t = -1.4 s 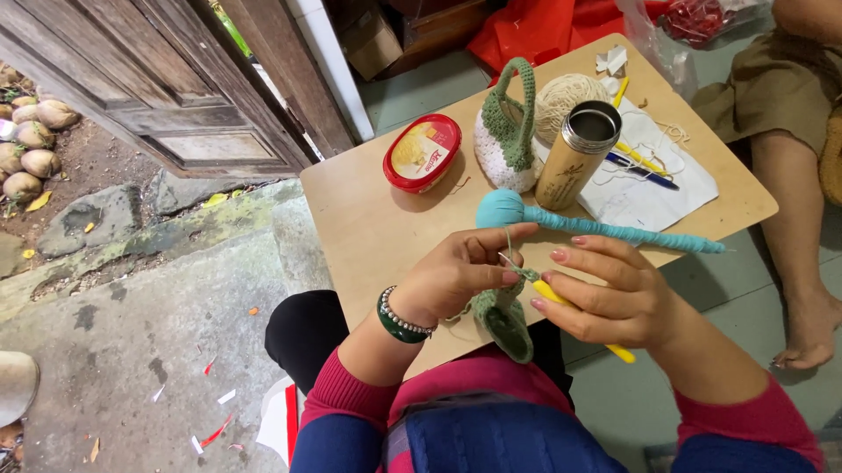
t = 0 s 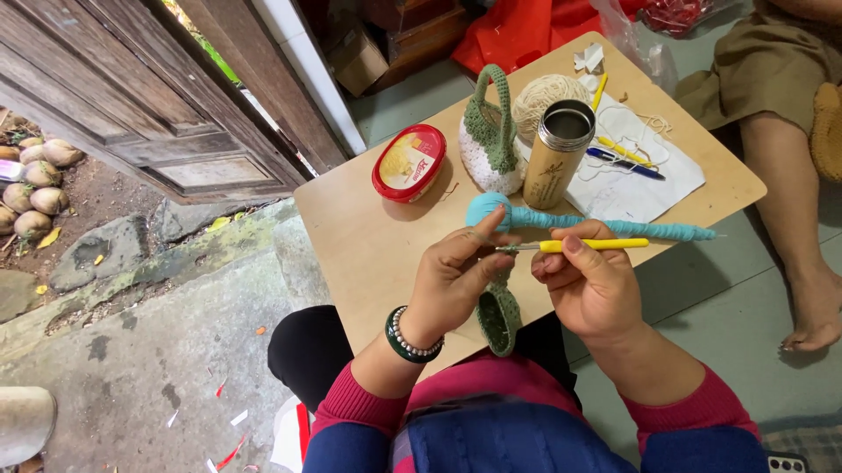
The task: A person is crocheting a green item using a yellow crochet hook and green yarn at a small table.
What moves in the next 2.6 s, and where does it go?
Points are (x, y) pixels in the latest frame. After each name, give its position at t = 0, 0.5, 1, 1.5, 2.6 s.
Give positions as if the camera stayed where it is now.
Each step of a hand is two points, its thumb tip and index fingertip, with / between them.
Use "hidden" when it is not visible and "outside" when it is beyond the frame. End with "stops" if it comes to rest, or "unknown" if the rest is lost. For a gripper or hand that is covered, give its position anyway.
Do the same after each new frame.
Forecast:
yellow crochet hook: (574, 246) (547, 252) (581, 263) (571, 251) (593, 279)
green crochet piece: (497, 313) (484, 309) (480, 307) (470, 304) (490, 312)
left hand: (512, 260)/(501, 209) (500, 243)/(483, 220) (491, 265)/(479, 216) (512, 267)/(508, 220) (500, 282)/(488, 218)
right hand: (570, 238)/(560, 232) (548, 248)/(536, 238) (563, 261)/(553, 257) (568, 252)/(555, 248) (576, 283)/(572, 272)

